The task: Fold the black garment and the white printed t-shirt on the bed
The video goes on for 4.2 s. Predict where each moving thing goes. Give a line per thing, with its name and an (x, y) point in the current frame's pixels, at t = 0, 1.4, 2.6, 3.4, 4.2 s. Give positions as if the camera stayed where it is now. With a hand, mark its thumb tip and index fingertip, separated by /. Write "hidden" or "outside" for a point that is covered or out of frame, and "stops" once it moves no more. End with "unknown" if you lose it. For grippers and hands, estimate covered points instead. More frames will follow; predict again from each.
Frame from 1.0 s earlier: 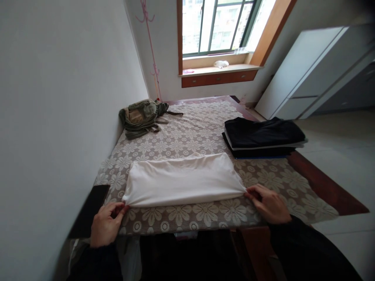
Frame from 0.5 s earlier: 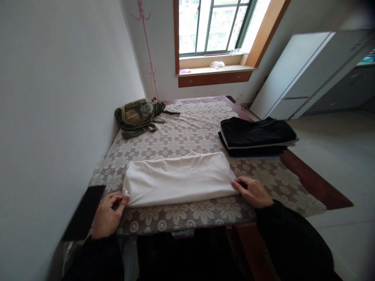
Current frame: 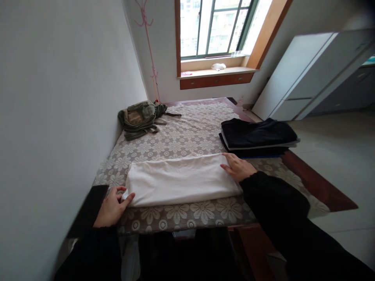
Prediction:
left hand: (133, 194)/(126, 192) (143, 166)/(132, 170) (131, 164)/(129, 164) (164, 179)/(165, 168) (147, 181)/(145, 169)
right hand: (223, 164)/(221, 156) (219, 155)/(219, 154) (223, 153)/(225, 152) (192, 175)/(188, 165) (209, 170)/(209, 158)

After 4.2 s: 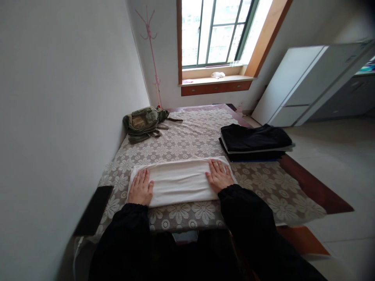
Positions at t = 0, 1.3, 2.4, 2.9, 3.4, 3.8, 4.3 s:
left hand: (150, 183)/(148, 171) (153, 177)/(152, 166) (145, 181)/(146, 170) (180, 184)/(181, 172) (178, 187)/(175, 172) (170, 191)/(164, 175) (180, 198)/(172, 177)
right hand: (210, 173)/(210, 162) (202, 170)/(203, 159) (217, 172)/(214, 161) (183, 183)/(181, 171) (186, 184)/(186, 170) (196, 184)/(198, 169) (187, 197)/(188, 177)

